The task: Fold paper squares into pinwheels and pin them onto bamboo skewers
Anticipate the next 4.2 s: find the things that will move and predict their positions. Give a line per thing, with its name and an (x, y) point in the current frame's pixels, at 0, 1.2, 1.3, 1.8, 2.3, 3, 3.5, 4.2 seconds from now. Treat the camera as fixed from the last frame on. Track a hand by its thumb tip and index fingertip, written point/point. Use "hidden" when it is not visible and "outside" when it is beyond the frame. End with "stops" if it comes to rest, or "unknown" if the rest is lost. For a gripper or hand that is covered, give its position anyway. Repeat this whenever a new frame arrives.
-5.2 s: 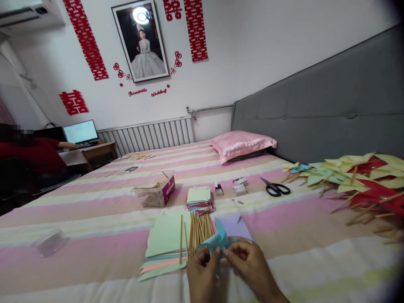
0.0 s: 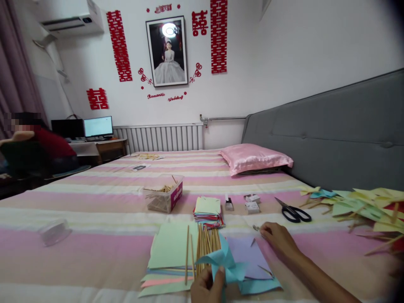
light blue paper pinwheel: (224, 266) (243, 268) (242, 268) (241, 268) (244, 272) (245, 275) (247, 276) (249, 283)
left hand: (223, 264)/(225, 276) (244, 274)/(245, 278) (243, 274)/(245, 279) (244, 275)/(245, 283) (242, 277)/(243, 286) (243, 278)/(241, 290) (248, 279)/(250, 279) (238, 278)/(237, 283)
right hand: (261, 229)/(262, 234) (246, 279)/(246, 284) (247, 279)/(245, 284) (246, 278)/(245, 282) (249, 276)/(251, 264) (246, 279)/(242, 281) (248, 276)/(241, 274) (252, 284)/(246, 281)

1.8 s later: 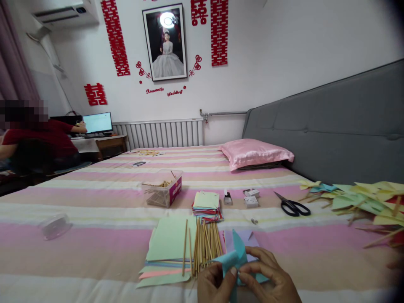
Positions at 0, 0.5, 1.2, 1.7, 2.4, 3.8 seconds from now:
light blue paper pinwheel: (236, 261) (239, 264) (240, 267) (242, 268) (244, 275) (256, 270)
left hand: (239, 267)/(239, 275) (237, 269)/(238, 278) (238, 271)/(236, 281) (242, 271)/(245, 271) (233, 270)/(232, 275) (182, 259)/(181, 265)
right hand: (241, 270)/(240, 274) (244, 268)/(247, 256) (240, 271)/(237, 273) (243, 268)/(236, 267) (247, 276)/(241, 273) (256, 272)/(251, 271)

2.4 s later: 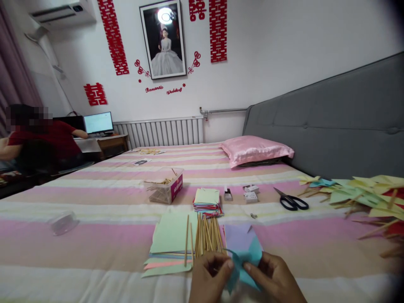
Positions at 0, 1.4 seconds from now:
light blue paper pinwheel: (241, 263) (253, 258)
left hand: (231, 259)/(230, 264) (184, 251)/(183, 256)
right hand: (244, 264)/(238, 262) (253, 260)/(248, 260)

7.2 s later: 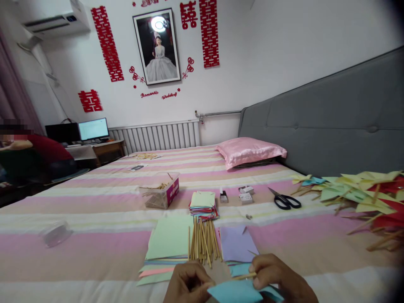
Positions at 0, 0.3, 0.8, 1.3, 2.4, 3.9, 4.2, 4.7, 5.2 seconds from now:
light blue paper pinwheel: hidden (243, 288) (242, 245) (241, 247) (237, 239) (244, 237) (238, 232) (242, 232) (246, 238)
bamboo skewer: (231, 279) (228, 274) (223, 265) (225, 264) (221, 263) (232, 267) (228, 262) (232, 264) (233, 268)
small metal thumbtack: hidden hidden (242, 244) (241, 245) (237, 237) (244, 237) (238, 230) (242, 231) (246, 236)
left hand: (214, 286)/(210, 291) (216, 288)/(211, 297) (220, 268)/(215, 278) (220, 269)/(215, 277) (219, 264)/(215, 272) (231, 285)/(228, 286) (228, 276)/(227, 280) (233, 280)/(230, 281) (233, 284)/(230, 284)

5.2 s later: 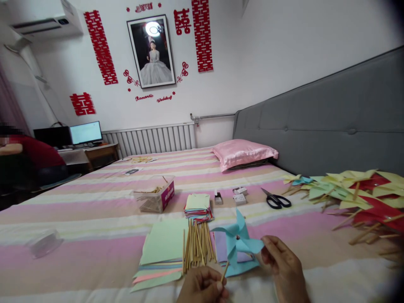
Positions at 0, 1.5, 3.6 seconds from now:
right hand: (264, 238)/(264, 245) (253, 244)/(247, 245) (248, 245)/(244, 237)

